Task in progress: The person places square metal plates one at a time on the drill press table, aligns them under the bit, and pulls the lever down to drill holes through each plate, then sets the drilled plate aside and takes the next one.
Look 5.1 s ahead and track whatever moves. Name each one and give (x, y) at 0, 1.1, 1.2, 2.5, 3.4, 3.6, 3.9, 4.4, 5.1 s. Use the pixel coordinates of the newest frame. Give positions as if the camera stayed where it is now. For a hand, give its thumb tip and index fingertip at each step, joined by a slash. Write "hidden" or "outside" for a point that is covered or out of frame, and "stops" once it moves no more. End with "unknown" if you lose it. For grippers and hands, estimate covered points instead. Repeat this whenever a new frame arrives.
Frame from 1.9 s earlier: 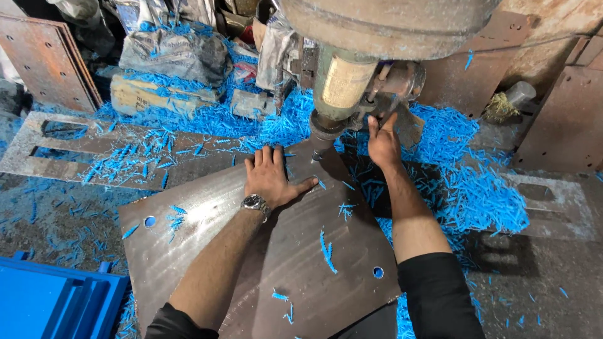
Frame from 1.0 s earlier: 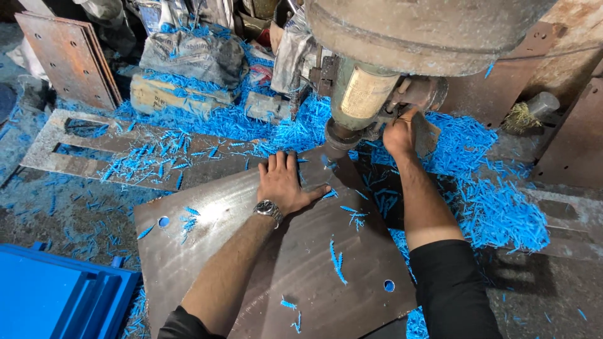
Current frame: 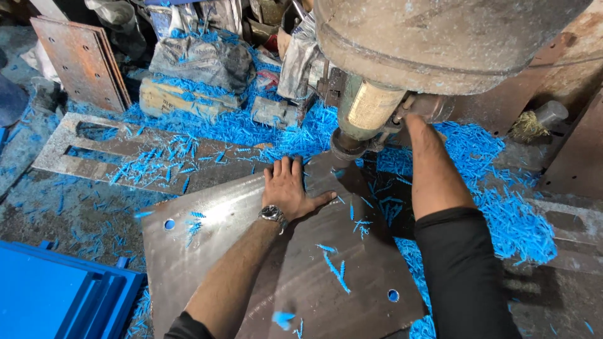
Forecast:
square metal plate with corner holes: (285, 259) (281, 300) (280, 316) (276, 331) (230, 297) (242, 297) (234, 296) (242, 290) (281, 285)
drill press feed lever: (419, 111) (431, 165) stops
left hand: (333, 199)/(299, 159) (355, 247)/(324, 195) (357, 267)/(341, 206) outside (126, 283)/(134, 286) (128, 292)/(135, 294) (123, 298)/(130, 296) (133, 290)/(137, 281) (183, 248)/(180, 246)
right hand: (406, 116)/(402, 120) (394, 214)/(396, 208) (345, 259)/(350, 247) (400, 263)/(418, 251) outside (341, 291)/(347, 276) (290, 183)/(290, 169) (446, 212)/(470, 204) outside

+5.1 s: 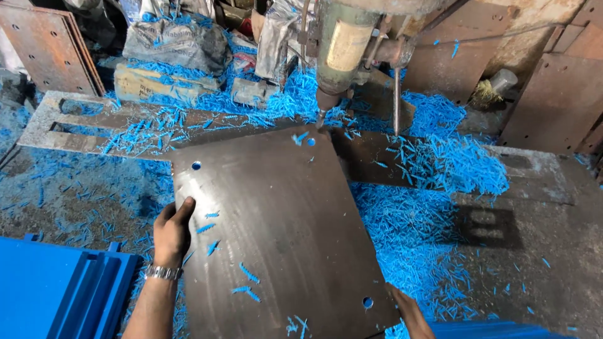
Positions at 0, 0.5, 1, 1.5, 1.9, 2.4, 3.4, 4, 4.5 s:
square metal plate with corner holes: (278, 235) (282, 235) (292, 237) (297, 233) (300, 230) (283, 225) (289, 237) (285, 236) (290, 235)
left hand: (188, 203)/(183, 206) (199, 189)/(187, 193) (204, 192)/(189, 192) (214, 189)/(210, 184) (218, 189)/(203, 187) (203, 183)/(193, 181) (303, 150)/(269, 123) (307, 151)/(270, 124) (310, 151)/(275, 123)
right hand: (387, 305)/(387, 287) (379, 322)/(394, 276) (387, 330)/(406, 279) (398, 336)/(416, 285) (396, 338)/(411, 283) (382, 328)/(397, 270) (377, 325)/(393, 271) (425, 252)/(436, 210) outside/(526, 8)

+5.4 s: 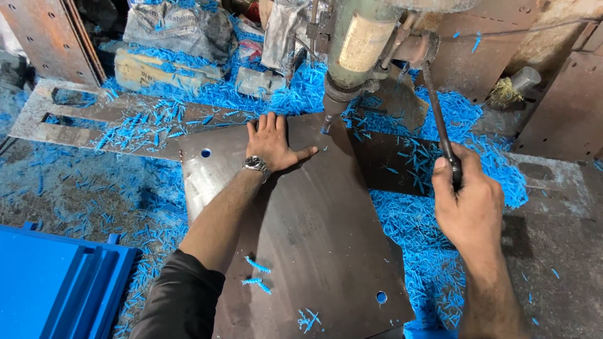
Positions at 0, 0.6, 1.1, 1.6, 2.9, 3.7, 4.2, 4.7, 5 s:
drill press feed lever: (439, 118) (434, 116) (433, 118) (428, 115) (419, 117) (416, 117) (414, 113) (410, 108) (407, 107)
right hand: (443, 166)/(455, 147) (436, 162)/(441, 149) (430, 163)/(434, 150) (424, 166)/(429, 153) (406, 166)/(414, 161) (398, 164)/(409, 158) (392, 160)/(405, 155) (387, 152)/(398, 147) (385, 148)/(397, 145)

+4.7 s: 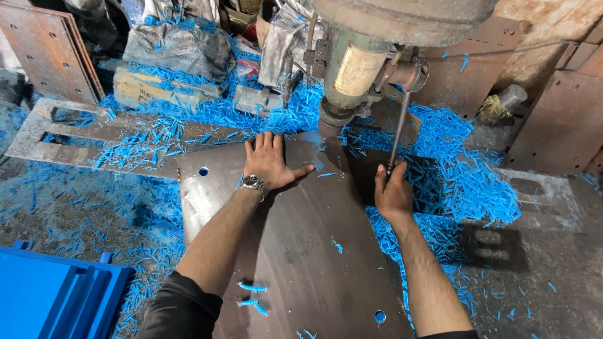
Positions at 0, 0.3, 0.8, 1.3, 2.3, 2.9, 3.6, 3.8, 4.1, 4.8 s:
square metal plate with corner holes: (290, 248) (291, 248) (291, 248) (290, 248) (292, 237) (288, 238) stops
drill press feed lever: (399, 130) (396, 129) (395, 127) (393, 121) (395, 106) (395, 105) (391, 103) (390, 101) (390, 98) (393, 102)
right hand: (379, 171)/(390, 166) (377, 167)/(389, 164) (375, 158)/(389, 155) (373, 151)/(389, 147) (373, 125)/(395, 119) (374, 117)/(398, 110) (373, 105)/(391, 102) (374, 105)/(384, 103) (371, 104)/(375, 107) (367, 106)/(365, 103)

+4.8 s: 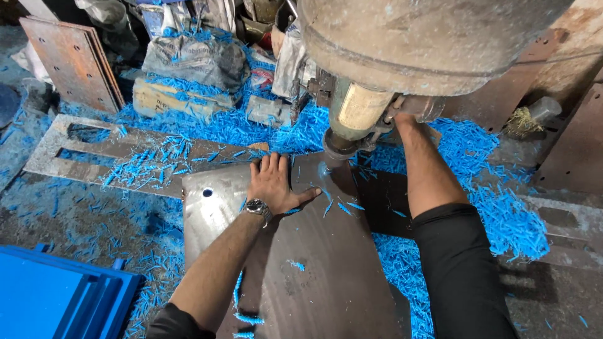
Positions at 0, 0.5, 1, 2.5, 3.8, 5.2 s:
square metal plate with corner holes: (290, 259) (289, 257) (287, 256) (287, 273) (280, 318) outside
drill press feed lever: (415, 111) (423, 109) (417, 113) (436, 180) stops
left hand: (316, 194)/(286, 161) (316, 193)/(284, 158) (315, 191)/(284, 157) (317, 192)/(282, 154) (186, 258)/(150, 268) (201, 265)/(226, 254)
right hand: (386, 115)/(383, 112) (404, 81)/(380, 75) (388, 134)/(402, 137) (489, 154)/(486, 136) outside/(408, 314) (454, 326)/(460, 316)

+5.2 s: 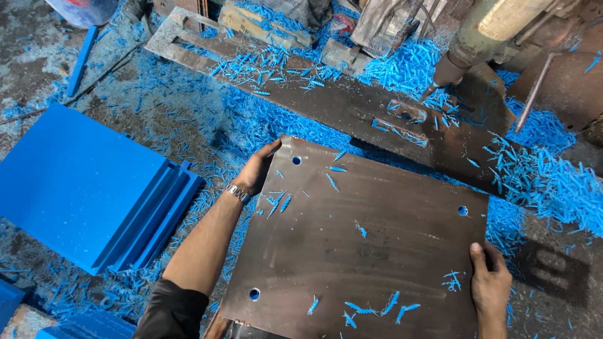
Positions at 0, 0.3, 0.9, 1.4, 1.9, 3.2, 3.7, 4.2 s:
square metal plate with corner holes: (363, 250) (363, 251) (370, 255) (373, 240) (369, 236) (364, 237) (361, 261) (348, 262)
left hand: (274, 143)/(289, 147) (275, 144)/(291, 148) (281, 168)/(292, 171) (287, 184)/(297, 180) (287, 193)/(295, 184) (251, 200)/(253, 198) (256, 201)/(259, 200) (240, 226)/(235, 225)
right hand: (476, 248)/(481, 247) (477, 250)/(482, 248) (338, 186)/(330, 162) (280, 145)/(277, 119) (247, 210)/(250, 165) (268, 235)/(276, 211) (356, 239)/(360, 223) (470, 295)/(473, 306)

